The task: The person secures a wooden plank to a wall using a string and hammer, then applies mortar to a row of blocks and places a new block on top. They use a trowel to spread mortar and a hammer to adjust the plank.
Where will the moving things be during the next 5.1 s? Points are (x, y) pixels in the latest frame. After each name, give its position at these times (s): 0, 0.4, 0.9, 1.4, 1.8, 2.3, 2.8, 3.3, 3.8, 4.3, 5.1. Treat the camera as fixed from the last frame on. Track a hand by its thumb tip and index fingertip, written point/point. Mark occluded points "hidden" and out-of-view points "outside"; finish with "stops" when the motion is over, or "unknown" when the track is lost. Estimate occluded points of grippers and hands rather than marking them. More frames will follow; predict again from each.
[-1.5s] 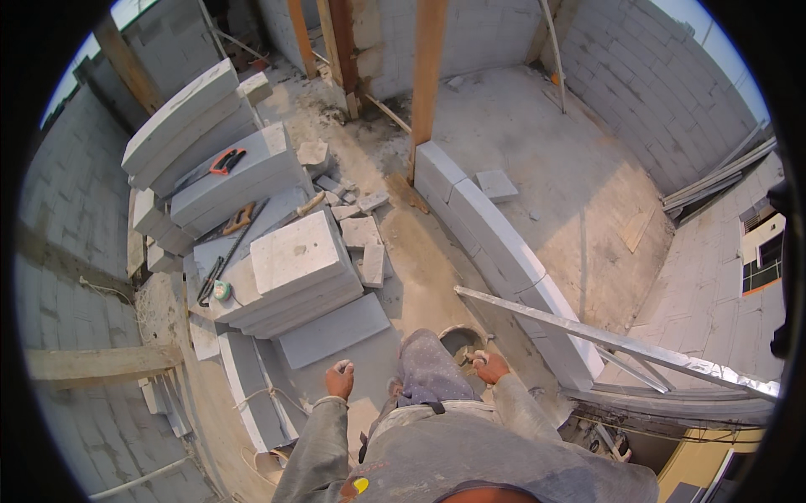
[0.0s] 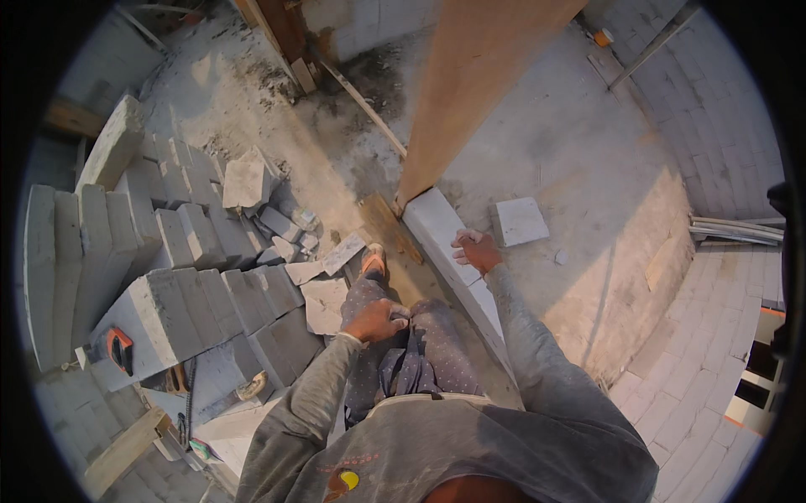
white guide string: hidden hidden (425, 225) (428, 233) (433, 234) (436, 236) (441, 239) (439, 243) (439, 246) (428, 236) (435, 244)
thin dark tie wire: hidden hidden (416, 191) (422, 199) (425, 199) (422, 206) (435, 213) (439, 220) (428, 231) (408, 203) hidden
left hand: (403, 325)/(402, 312) (397, 184)/(401, 184) (395, 186)/(392, 189) (408, 203)/(408, 204) (410, 204)/(411, 204) (413, 205)/(414, 204) (414, 204)/(417, 206) (418, 213)/(417, 209) (413, 215)/(416, 216) (398, 205)/(393, 203) (402, 199)/(404, 200)
right hand: (459, 236)/(454, 236) (449, 181)/(445, 182) (443, 175)/(439, 175) (428, 192)/(432, 188) (424, 208)/(422, 204) (423, 211)/(420, 213) (432, 220)/(433, 221) (443, 221)/(445, 224) (432, 233)/(430, 241) (419, 213)/(420, 202) (480, 130)/(470, 129)

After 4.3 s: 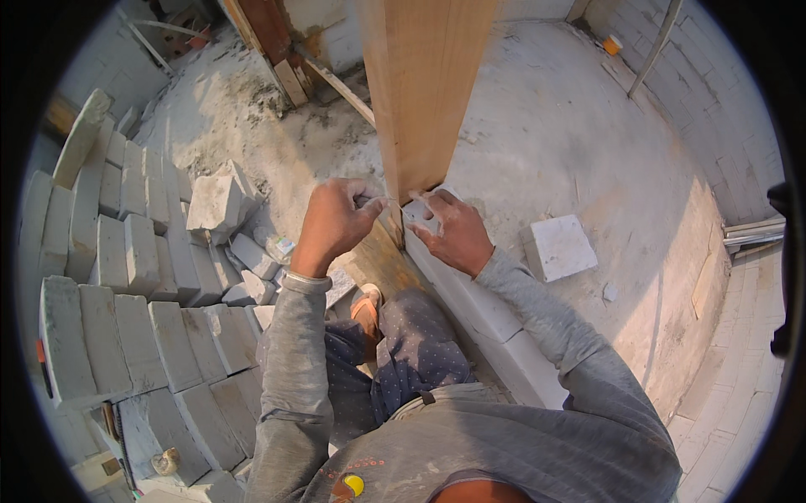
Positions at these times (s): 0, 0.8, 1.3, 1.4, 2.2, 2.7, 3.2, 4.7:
white guide string: (435, 258) (448, 276) (446, 252) (448, 252) (445, 232) (478, 257) (478, 248) (470, 232)
thin dark tie wire: (401, 204) hidden hidden hidden hidden hidden hidden (502, 161)
left hand: (382, 206)/(374, 204) (394, 205)/(397, 207) (367, 145)/(371, 145) (364, 135)/(367, 135) (369, 130)/(370, 124) (421, 183)/(425, 187) (422, 170)/(424, 171) (479, 144)/(482, 130)
right hand: (419, 222)/(420, 205) (503, 108)/(489, 112) (503, 53)/(488, 53) (506, 49)/(490, 48) (530, 68)/(508, 65) (485, 97)/(501, 104) (472, 80)/(491, 89) (570, 145)/(535, 137)

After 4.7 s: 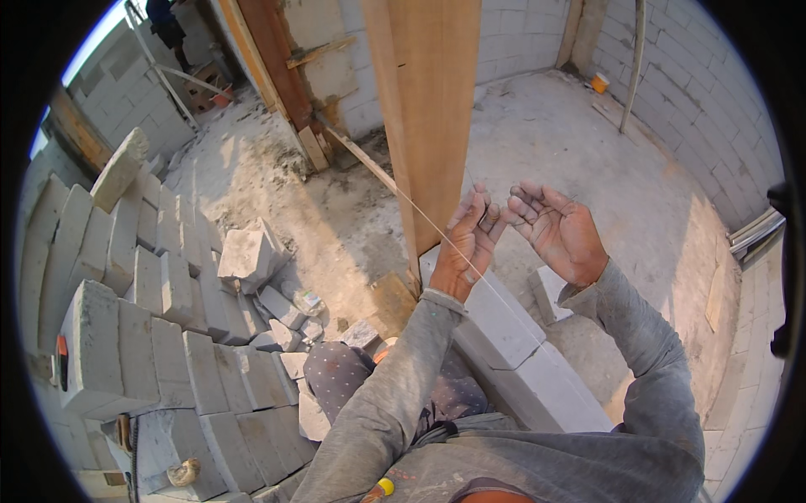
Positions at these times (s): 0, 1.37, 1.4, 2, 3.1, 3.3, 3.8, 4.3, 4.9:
white guide string: (476, 270) (475, 275) (475, 276) (474, 268) (488, 283) (490, 283) (486, 279) (479, 271) (483, 280)
thin dark tie wire: (496, 207) (463, 173) (463, 174) (446, 180) (408, 201) (409, 194) (440, 185) (419, 193) (440, 187)
left hand: (477, 196)/(480, 185) (426, 233)/(424, 235) (426, 233)/(425, 235) (391, 212)/(387, 205) (375, 215)/(372, 208) (382, 200)/(379, 189) (418, 169)/(415, 155) (394, 199)/(385, 193) (401, 214)/(402, 208)
right hand: (548, 186)/(520, 184) (469, 163)/(464, 165) (469, 162)/(465, 164) (464, 165)/(465, 175) (420, 209)/(421, 208) (419, 210)/(421, 210) (416, 196)/(423, 200) (433, 175)/(429, 187) (431, 163)/(439, 164)

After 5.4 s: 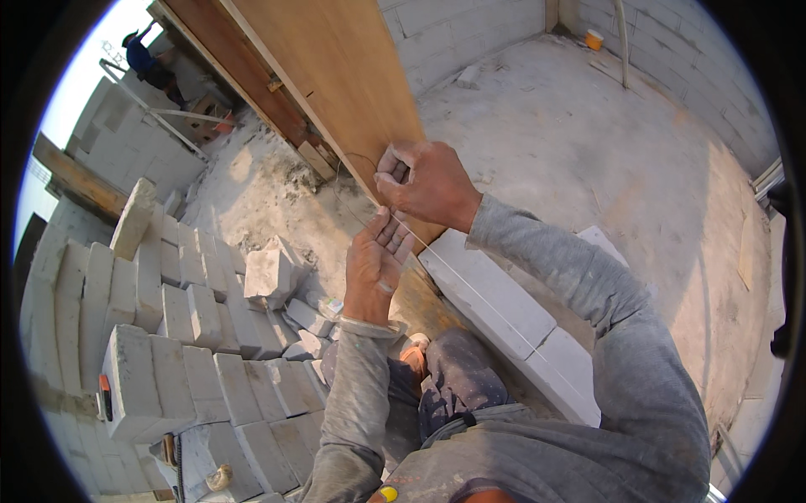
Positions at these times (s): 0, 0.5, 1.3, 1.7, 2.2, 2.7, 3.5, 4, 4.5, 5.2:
white guide string: (466, 283) (461, 275) (446, 243) stops
thin dark tie wire: (368, 163) (403, 166) (416, 157) stops
left hand: (380, 208)/(391, 210) (385, 210)/(393, 210) (421, 249)/(404, 216) (424, 255)/(412, 222) (424, 257)/(412, 221) (406, 263)/(410, 232) (412, 295)/(425, 287) (422, 291)/(437, 281) (426, 293)/(439, 286) (416, 237)/(421, 231)
right hand: (386, 180)/(395, 175) (414, 174)/(423, 170) (441, 248)/(440, 233) (466, 148)/(438, 149) (465, 156)/(449, 153) (474, 146)/(465, 143) (458, 142)/(428, 166) (455, 143)/(433, 166) (487, 147)/(455, 161) (486, 168)/(471, 163)

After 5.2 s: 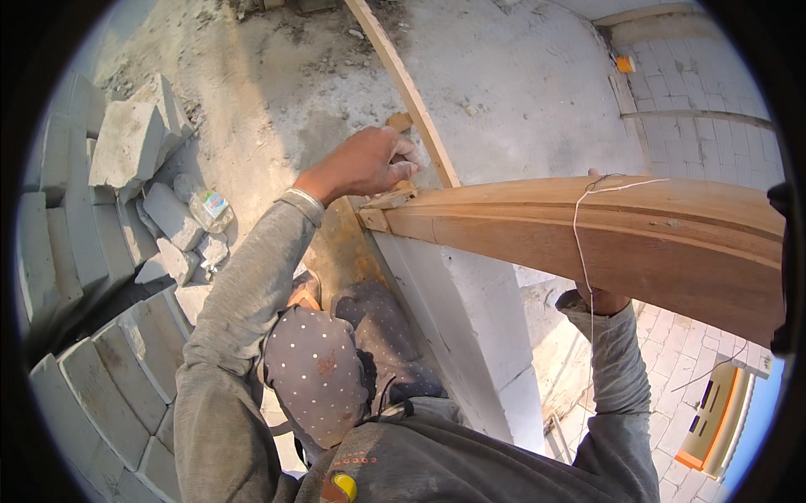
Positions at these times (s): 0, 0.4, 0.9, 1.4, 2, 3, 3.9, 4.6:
left hand: (408, 173)/(412, 163) (492, 239)/(496, 154) (501, 212)/(483, 146) (431, 358)/(407, 338) unknown
right hand: (631, 234)/(602, 189) (659, 387)/(673, 352) (518, 485)/(502, 464) (450, 398)/(447, 380) (371, 344)/(369, 317) (461, 473)/(461, 454) outside outside

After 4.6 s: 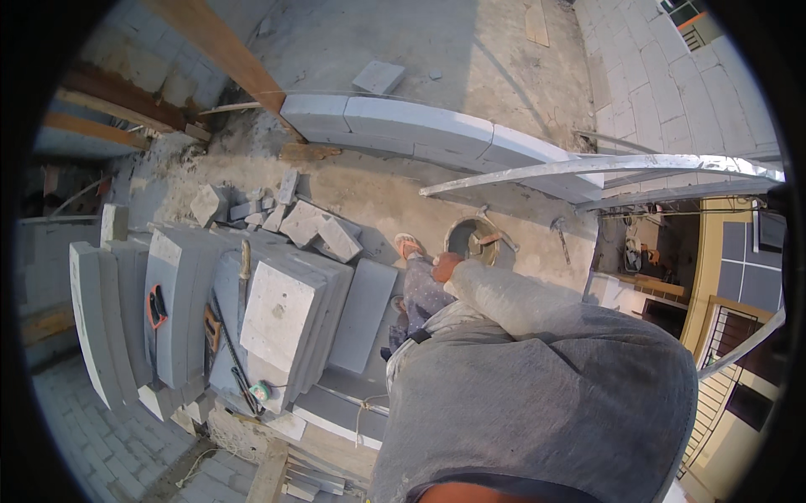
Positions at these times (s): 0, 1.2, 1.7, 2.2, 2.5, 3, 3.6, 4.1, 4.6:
left hand: (407, 393)/(406, 397) (378, 315)/(371, 311) (524, 321)/(517, 314) (542, 330)/(536, 323) (537, 307)/(530, 299) (509, 272)/(502, 263) (514, 307)/(511, 298) (483, 405)/(488, 399) (472, 410)/(478, 409)
right hand: (436, 271)/(436, 264) (478, 317)/(480, 317) (496, 330)/(496, 331) (491, 393)/(488, 391) (502, 380)/(498, 377) (499, 371)/(497, 370) (414, 400)/(410, 394) (419, 435)/(415, 430) (424, 426)/(420, 434)

